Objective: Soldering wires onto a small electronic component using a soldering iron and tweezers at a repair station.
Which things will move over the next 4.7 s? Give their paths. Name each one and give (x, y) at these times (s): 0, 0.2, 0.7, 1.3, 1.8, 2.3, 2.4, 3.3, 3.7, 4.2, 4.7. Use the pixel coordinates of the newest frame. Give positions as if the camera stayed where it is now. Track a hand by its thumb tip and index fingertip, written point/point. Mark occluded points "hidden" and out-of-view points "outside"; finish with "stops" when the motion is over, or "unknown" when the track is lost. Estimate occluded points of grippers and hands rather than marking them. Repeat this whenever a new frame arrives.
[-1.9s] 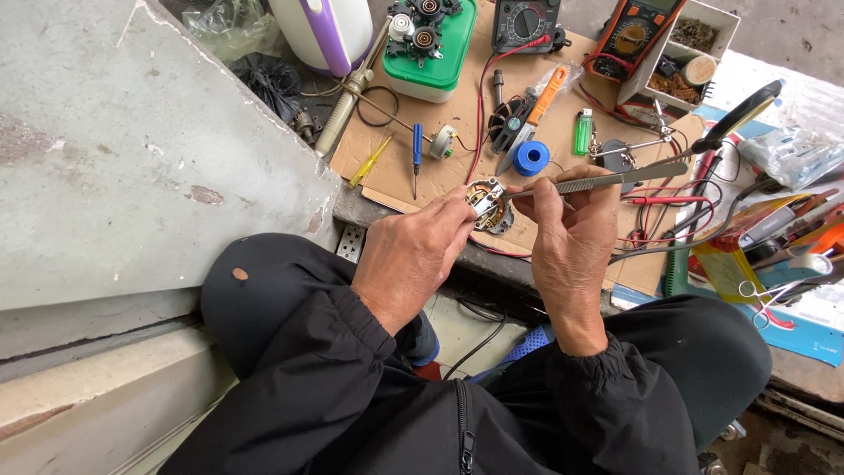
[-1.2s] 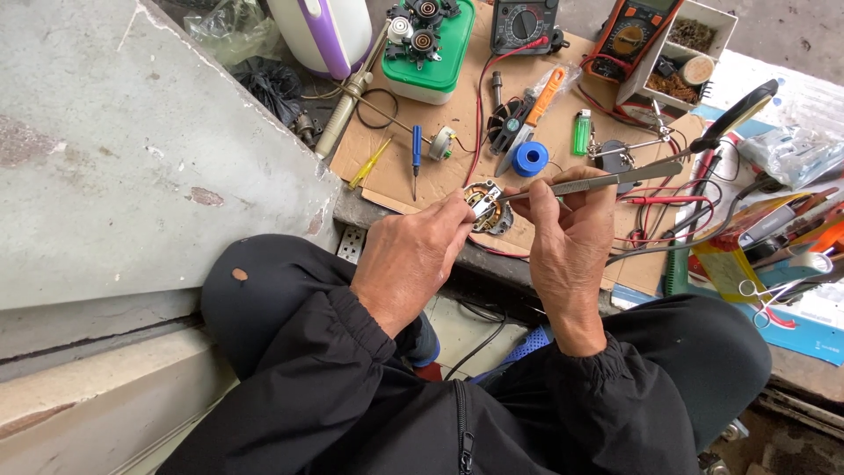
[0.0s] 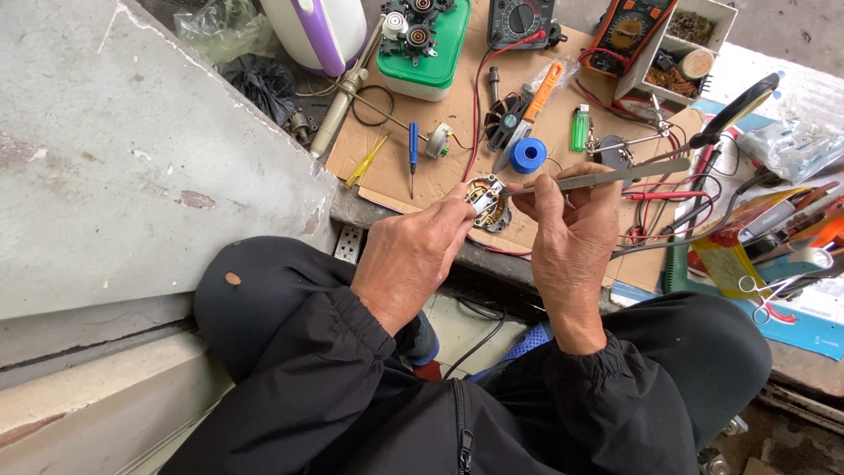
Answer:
metal tweezers: (600, 178) (598, 178) (599, 171) (591, 159) (588, 158) (584, 171) (588, 170) (547, 202) (535, 212) stops
round metal component with brass parts: (485, 199) (484, 199) (487, 199) (486, 198) (484, 199) (483, 200) (484, 196) (495, 178) (487, 165) (484, 212) (484, 252)
thin metal rod: hidden hidden (483, 210) (484, 210) (482, 210) (481, 192) (480, 187) (478, 157) (470, 146) (466, 193) (454, 230)
left hand: (467, 225)/(466, 220) (468, 225)/(467, 222) (472, 223)/(470, 222) (471, 222)/(470, 221) (471, 223)/(469, 223) (468, 226)/(469, 226) (460, 226)/(466, 222) (494, 176)/(486, 163) (486, 172)/(474, 158) (479, 223)/(471, 199) (481, 248)/(479, 229)
right hand: (545, 178)/(562, 171) (545, 177)/(562, 170) (547, 173)/(565, 164) (541, 170)/(558, 156) (541, 172)/(556, 158) (533, 178)/(550, 169) (532, 176)/(551, 167) (578, 186)/(574, 194) (540, 201)/(545, 195) (545, 192)/(523, 188) (465, 204)/(457, 211)

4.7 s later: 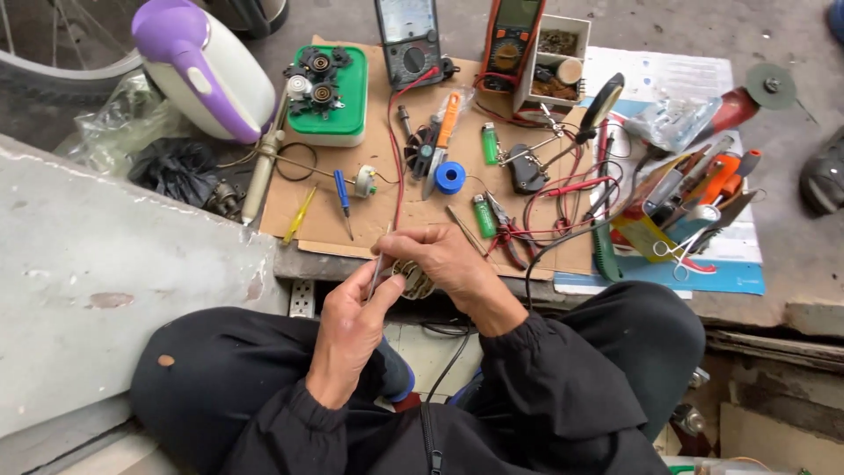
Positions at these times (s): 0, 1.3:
round metal component with brass parts: (411, 277) (388, 232)
left hand: (405, 275)/(404, 257) (371, 233)/(377, 210)
right hand: (382, 238)/(378, 245) (455, 230)/(452, 232)

